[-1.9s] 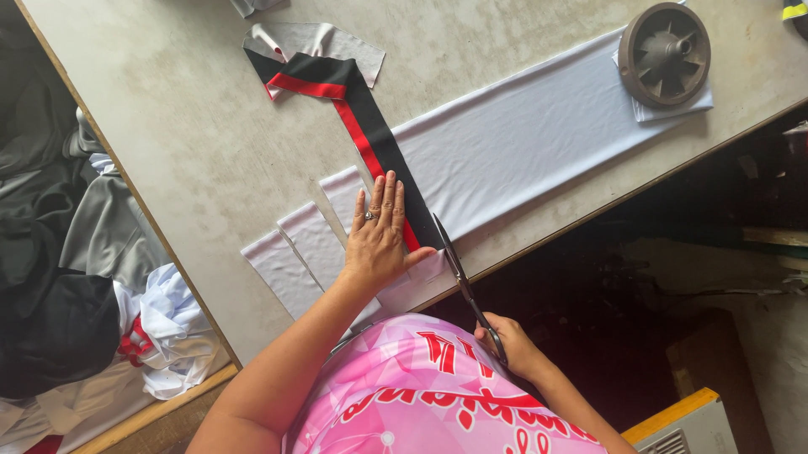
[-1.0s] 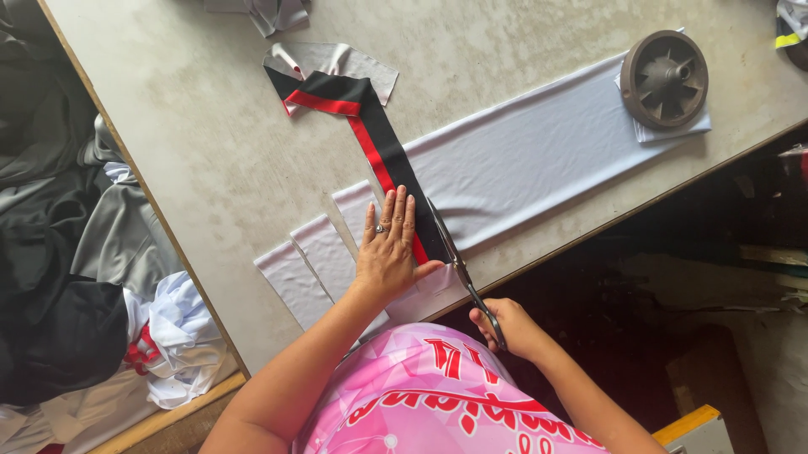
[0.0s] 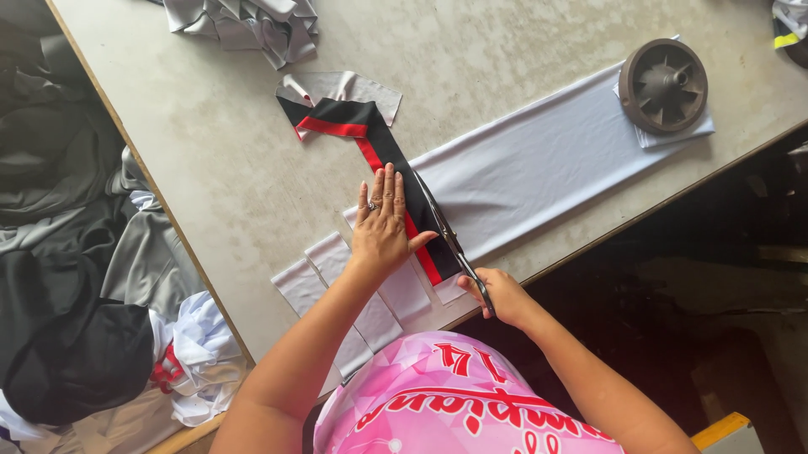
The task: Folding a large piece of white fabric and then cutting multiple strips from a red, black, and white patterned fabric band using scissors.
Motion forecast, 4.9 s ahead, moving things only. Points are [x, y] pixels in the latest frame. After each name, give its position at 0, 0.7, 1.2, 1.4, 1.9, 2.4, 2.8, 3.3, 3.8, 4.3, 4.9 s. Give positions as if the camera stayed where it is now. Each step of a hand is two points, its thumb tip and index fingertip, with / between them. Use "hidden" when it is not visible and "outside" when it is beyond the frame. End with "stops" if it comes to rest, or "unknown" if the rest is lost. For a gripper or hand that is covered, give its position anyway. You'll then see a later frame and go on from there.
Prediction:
large black-handled scissors: [449, 237] [444, 224] [462, 158] [465, 137] [501, 240] [493, 232] [489, 229] [543, 296] [508, 297] [509, 297] [498, 270]
red, black and white fabric band: [380, 149] [380, 149] [390, 162] [426, 163] [428, 144] [418, 137] stops
left hand: [439, 237]/[398, 177] [439, 237]/[399, 176] [383, 164]/[371, 164] [413, 148]/[404, 145] [418, 148]/[424, 128] [405, 142]/[408, 117] [401, 140]/[407, 120] [483, 251]/[454, 191] [482, 257]/[450, 192] stops
right hand: [454, 277]/[477, 301] [449, 258]/[473, 283] [448, 219]/[454, 207] [434, 201]/[444, 183] [495, 287]/[498, 276] [491, 273]/[496, 267] [488, 273]/[496, 268] [567, 348]/[562, 348] [526, 343]/[538, 354] [520, 337]/[532, 352] [508, 310]/[522, 331]

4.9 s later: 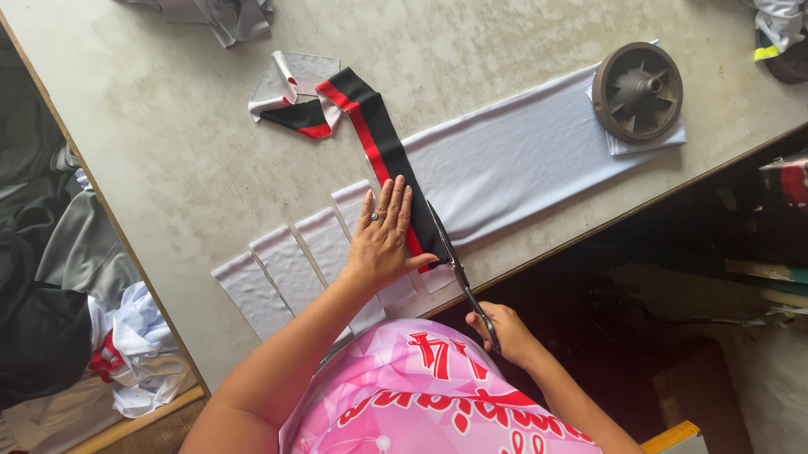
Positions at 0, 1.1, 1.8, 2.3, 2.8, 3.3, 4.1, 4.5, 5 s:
large black-handled scissors: [460, 271] [446, 239] [438, 217] [435, 206] [479, 190] [460, 145] [478, 212] stops
red, black and white fabric band: [376, 131] [376, 131] [376, 131] [376, 131] [376, 149] [421, 148] [414, 120] stops
left hand: [440, 261]/[408, 189] [429, 223]/[392, 154] [428, 222]/[392, 153] [428, 225]/[393, 154] [369, 150]/[354, 146] [418, 140]/[410, 116] [408, 128]/[414, 97] [401, 120]/[408, 90] [399, 114]/[406, 87]
right hand: [465, 313]/[478, 335] [452, 282]/[466, 307] [439, 249]/[458, 277] [436, 238]/[457, 266] [479, 232]/[479, 226] [441, 216]/[447, 207] [473, 261]/[484, 261] [470, 254]/[479, 260] [468, 253]/[478, 259]

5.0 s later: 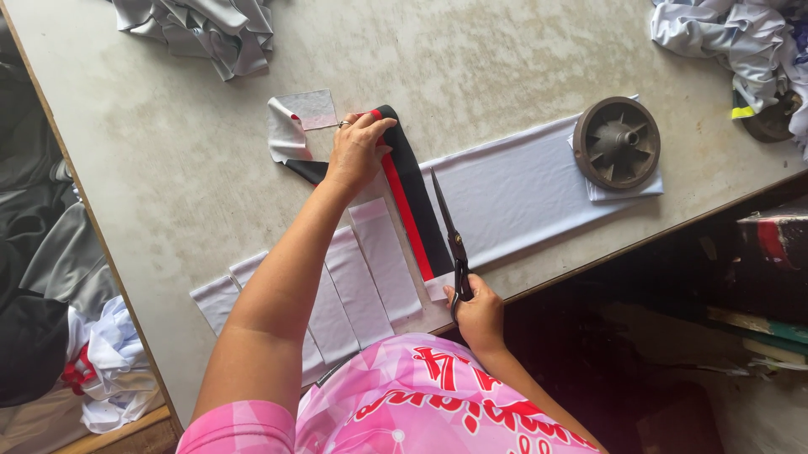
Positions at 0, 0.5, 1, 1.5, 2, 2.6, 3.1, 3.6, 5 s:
large black-handled scissors: [456, 243] [455, 241] [497, 318] [469, 317] [470, 313] [463, 286] [458, 268] [455, 261] [452, 229]
left hand: [386, 149]/[393, 124] [386, 150]/[388, 143] [447, 276]/[424, 213] [447, 281]/[424, 213] [447, 281]/[423, 213] [446, 283]/[423, 213] [446, 284]/[423, 212] [441, 247]/[410, 177] [436, 263]/[408, 193]
right hand: [445, 287]/[454, 293] [445, 286]/[455, 292] [511, 374]/[508, 374] [483, 366]/[488, 377] [479, 359]/[490, 373] [468, 329]/[479, 352] [462, 308]/[476, 334] [459, 303]/[478, 330] [451, 266]/[467, 290]

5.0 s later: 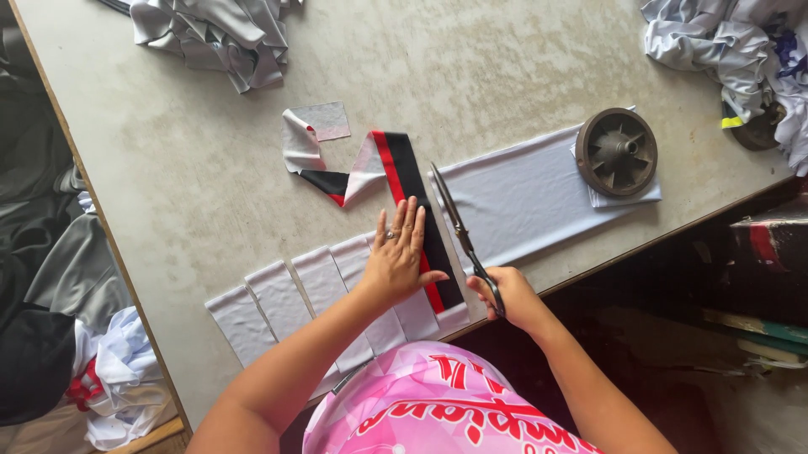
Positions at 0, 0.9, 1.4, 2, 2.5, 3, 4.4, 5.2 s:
large black-handled scissors: [463, 237] [502, 247] [495, 240] [496, 239] [541, 298] [515, 317] [503, 280] [497, 255]
red, black and white fabric band: [401, 166] [440, 146] [431, 150] stops
left hand: [448, 271]/[419, 202] [443, 145]/[451, 117] [426, 154]/[434, 123] [425, 151]/[433, 122] [492, 265]/[472, 203] [488, 274]/[468, 209] [488, 277]/[467, 209] [484, 239]/[456, 173]
right hand: [463, 274]/[480, 297] [491, 296]/[495, 284] [490, 284]/[497, 287] [488, 281]/[496, 287] [544, 350]/[549, 352] [529, 363]/[543, 375] [508, 322]/[524, 345] [502, 294]/[518, 319]

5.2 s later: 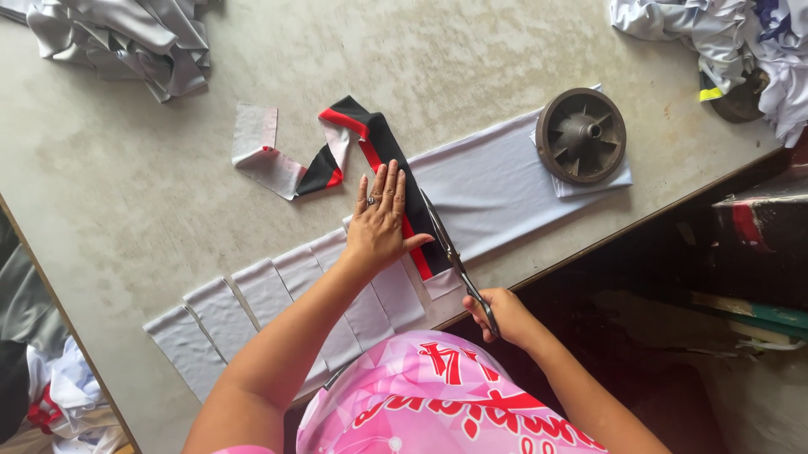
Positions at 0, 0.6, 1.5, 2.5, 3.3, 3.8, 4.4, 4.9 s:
large black-handled scissors: [453, 256] [444, 242] [441, 226] [440, 226] [439, 227] [439, 226] [444, 220] [477, 235]
red, black and white fabric band: [383, 148] [383, 148] [383, 148] [383, 148] [383, 148] [383, 148] [383, 148] [368, 159]
left hand: [435, 241]/[401, 173] [434, 241]/[400, 173] [433, 244]/[400, 175] [432, 244]/[398, 176] [432, 244]/[398, 177] [432, 245]/[398, 177] [431, 252]/[397, 183] [357, 158]/[347, 159]
right hand: [458, 297]/[477, 322] [447, 276]/[467, 303] [451, 257]/[462, 289] [450, 252]/[461, 286] [448, 251]/[461, 287] [445, 256]/[467, 287] [451, 254]/[470, 279] [481, 268]/[483, 253]

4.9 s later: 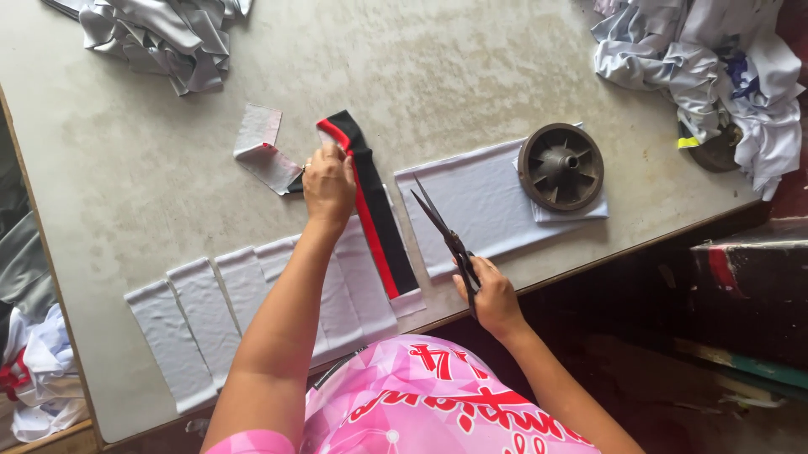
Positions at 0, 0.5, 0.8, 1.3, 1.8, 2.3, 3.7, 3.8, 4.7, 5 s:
large black-handled scissors: [453, 241] [449, 203] [479, 246] [466, 236] [464, 233] [460, 234] [475, 308] [477, 311] [463, 263] [464, 264]
red, black and white fabric band: [361, 165] [406, 139] [411, 150] [405, 147] stops
left hand: [350, 162]/[341, 162] [402, 133]/[406, 112] [407, 153]/[417, 135] [396, 154]/[401, 128] [395, 149]/[400, 127] [421, 210]/[414, 176] [457, 263]/[431, 202] [457, 263]/[432, 202] [457, 268]/[432, 202] [453, 248]/[427, 186]
right hand: [454, 273]/[458, 260] [431, 256]/[440, 248] [465, 292]/[470, 283] [456, 281]/[464, 282] [454, 276]/[463, 282] [454, 277]/[464, 281] [480, 351]/[500, 369] [482, 351]/[490, 368] [466, 299]/[480, 325] [465, 299]/[483, 324]

